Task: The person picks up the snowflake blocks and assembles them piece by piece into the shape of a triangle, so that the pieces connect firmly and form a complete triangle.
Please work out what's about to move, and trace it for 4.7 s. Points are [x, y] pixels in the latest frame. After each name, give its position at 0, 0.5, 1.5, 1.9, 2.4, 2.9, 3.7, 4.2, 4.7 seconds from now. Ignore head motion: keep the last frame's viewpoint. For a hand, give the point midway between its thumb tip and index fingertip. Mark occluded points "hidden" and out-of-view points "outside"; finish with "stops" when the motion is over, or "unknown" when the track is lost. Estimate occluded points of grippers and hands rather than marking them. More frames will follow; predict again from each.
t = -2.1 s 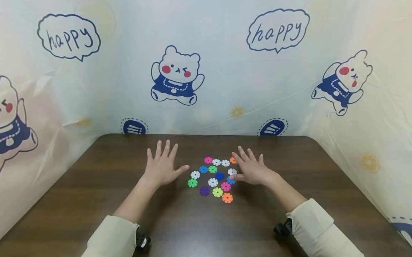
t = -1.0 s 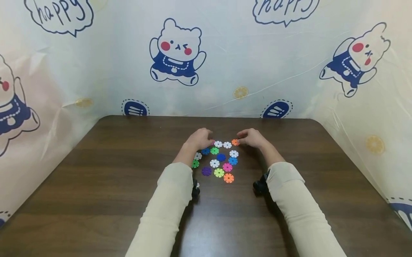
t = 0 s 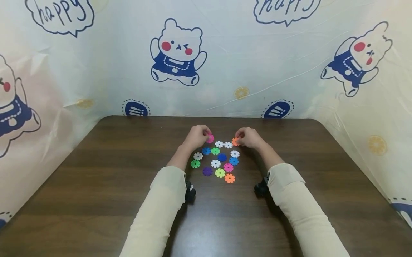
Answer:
pink snowflake block: [210, 138] [213, 132] [216, 137] [216, 135] [214, 135] [208, 132] [201, 132] stops
orange snowflake block: [236, 141] [229, 133] [224, 133] [222, 133] [219, 134] [214, 132] [208, 130] [208, 131] [209, 134]
white snowflake block: [235, 153] [235, 153] [235, 153] [235, 153] [235, 153] [235, 153] [235, 153] [235, 154] [231, 145]
left hand: [205, 136] [207, 130] [210, 139] [209, 138] [207, 137] [201, 135] [194, 133] stops
right hand: [231, 140] [225, 132] [222, 131] [219, 131] [217, 133] [226, 140] [229, 154] [230, 154] [226, 143]

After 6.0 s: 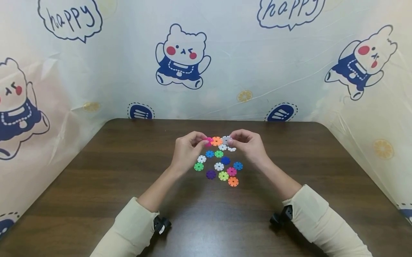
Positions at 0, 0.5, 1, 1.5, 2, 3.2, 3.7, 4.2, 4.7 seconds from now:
pink snowflake block: [209, 142] [209, 142] [210, 141] [207, 136] [200, 132] [193, 130] [197, 134] [203, 140] [205, 139]
orange snowflake block: [216, 141] [216, 142] [217, 140] [214, 136] [207, 131] [200, 129] [204, 133] [210, 139] [211, 139]
white snowflake block: [227, 141] [225, 140] [226, 139] [222, 135] [217, 130] [210, 127] [213, 132] [219, 138] [220, 138]
light blue snowflake block: [238, 166] [238, 166] [238, 166] [238, 166] [238, 166] [238, 166] [234, 153] [231, 139] [229, 139]
left hand: [202, 142] [202, 140] [203, 138] [200, 133] [193, 129] [186, 126] [191, 131] [196, 137] [197, 138]
right hand: [223, 139] [222, 139] [222, 138] [219, 134] [223, 149] [232, 165] [229, 152] [227, 137] [226, 137]

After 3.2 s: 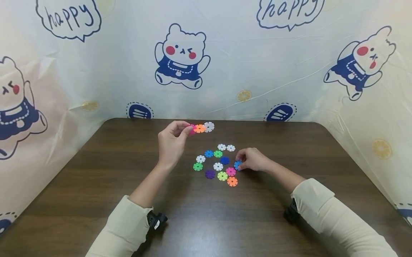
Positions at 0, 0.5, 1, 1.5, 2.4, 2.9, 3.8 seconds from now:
pink snowflake block: [192, 130] [197, 134] [203, 140] [204, 139] [199, 138] [201, 137] [195, 133]
orange snowflake block: [200, 128] [204, 133] [209, 139] [210, 139] [205, 139] [206, 137] [201, 133]
white snowflake block: [209, 127] [213, 132] [218, 138] [220, 138] [214, 139] [215, 136] [210, 131]
light blue snowflake block: [238, 166] [233, 153] [230, 139] [229, 139] [223, 140] [224, 137] [218, 131]
left hand: [186, 126] [190, 131] [196, 137] [197, 138] [192, 137] [193, 136] [188, 131]
right hand: [232, 165] [229, 152] [226, 137] [225, 137] [219, 138] [220, 134] [221, 134]

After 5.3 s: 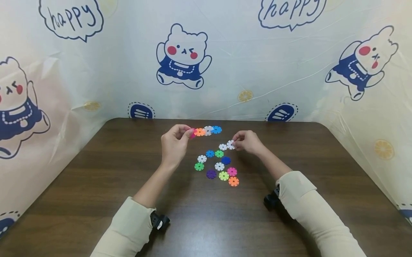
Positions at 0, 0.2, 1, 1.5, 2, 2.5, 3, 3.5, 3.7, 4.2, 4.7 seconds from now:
pink snowflake block: [194, 133] [194, 134] [197, 137] [194, 136] [191, 137] [189, 137] [191, 137] [192, 137] [194, 134] [208, 102] [219, 107]
orange snowflake block: [200, 132] [201, 133] [204, 136] [200, 134] [197, 135] [196, 136] [197, 135] [200, 137] [200, 135] [211, 109] [217, 114]
white snowflake block: [209, 131] [209, 132] [213, 135] [209, 134] [206, 133] [205, 135] [206, 134] [208, 137] [208, 136] [213, 117] [215, 121]
white snowflake block: [230, 144] [232, 138] [230, 133] [227, 132] [223, 129] [221, 133] [222, 134] [223, 138] [223, 139] [217, 133] [214, 135]
left hand: [186, 130] [187, 131] [190, 133] [187, 132] [184, 133] [182, 133] [184, 132] [186, 132] [185, 128] [204, 130] [206, 132]
right hand: [228, 142] [229, 137] [227, 132] [223, 132] [220, 128] [218, 132] [218, 134] [219, 135] [218, 136] [215, 133] [208, 138]

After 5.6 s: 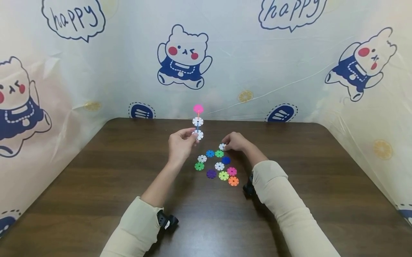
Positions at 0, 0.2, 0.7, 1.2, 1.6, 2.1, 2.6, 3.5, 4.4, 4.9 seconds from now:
pink snowflake block: [199, 109] [199, 110] [198, 112] [206, 114] [208, 114] [206, 113] [204, 111] [192, 111] [193, 114] [198, 116]
orange snowflake block: [198, 115] [198, 116] [198, 118] [205, 120] [209, 120] [207, 120] [204, 117] [193, 117] [194, 120] [199, 122]
white snowflake block: [198, 121] [198, 122] [198, 124] [205, 125] [208, 127] [208, 126] [204, 124] [193, 122] [194, 124] [200, 127]
light blue snowflake block: [198, 128] [198, 129] [198, 130] [205, 132] [208, 133] [209, 134] [204, 131] [194, 129] [196, 131] [201, 133]
white snowflake block: [198, 135] [198, 135] [199, 136] [206, 138] [209, 139] [211, 141] [206, 138] [196, 135] [198, 136] [202, 139]
white snowflake block: [223, 146] [223, 146] [222, 143] [223, 136] [219, 138] [216, 140] [213, 138] [203, 134] [205, 135] [210, 138]
dark blue snowflake block: [226, 160] [226, 160] [226, 160] [226, 160] [226, 160] [226, 160] [226, 160] [226, 160] [223, 147] [223, 137]
left hand: [191, 132] [191, 133] [191, 133] [198, 136] [201, 137] [203, 138] [199, 136] [189, 133] [190, 134] [195, 138]
right hand: [217, 146] [217, 146] [219, 142] [222, 137] [217, 139] [217, 139] [214, 142] [219, 159] [220, 145] [220, 136]

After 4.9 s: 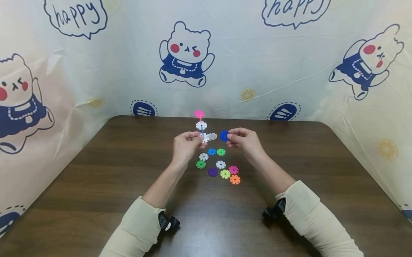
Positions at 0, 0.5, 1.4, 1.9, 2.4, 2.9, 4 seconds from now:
pink snowflake block: [200, 114] [202, 113] [203, 112] [199, 111] [194, 111] [191, 110] [197, 116]
orange snowflake block: [201, 120] [203, 119] [203, 119] [199, 118] [194, 117] [191, 116] [197, 122]
white snowflake block: [202, 126] [203, 126] [203, 126] [200, 124] [195, 124] [192, 122] [197, 127]
light blue snowflake block: [203, 131] [205, 132] [204, 133] [201, 131] [195, 130] [193, 129] [198, 134]
white snowflake block: [204, 138] [206, 138] [205, 140] [202, 138] [197, 137] [194, 136] [200, 140]
white snowflake block: [212, 136] [214, 138] [212, 139] [210, 137] [204, 135] [202, 134] [207, 139]
dark blue snowflake block: [225, 136] [223, 138] [219, 139] [217, 137] [213, 135] [210, 134] [215, 139]
pink snowflake block: [234, 169] [234, 169] [234, 169] [234, 169] [234, 169] [233, 170] [229, 146]
left hand: [196, 136] [198, 137] [197, 138] [194, 136] [189, 135] [186, 134] [192, 138]
right hand: [222, 135] [219, 136] [217, 138] [221, 147] [226, 168] [227, 170] [228, 146]

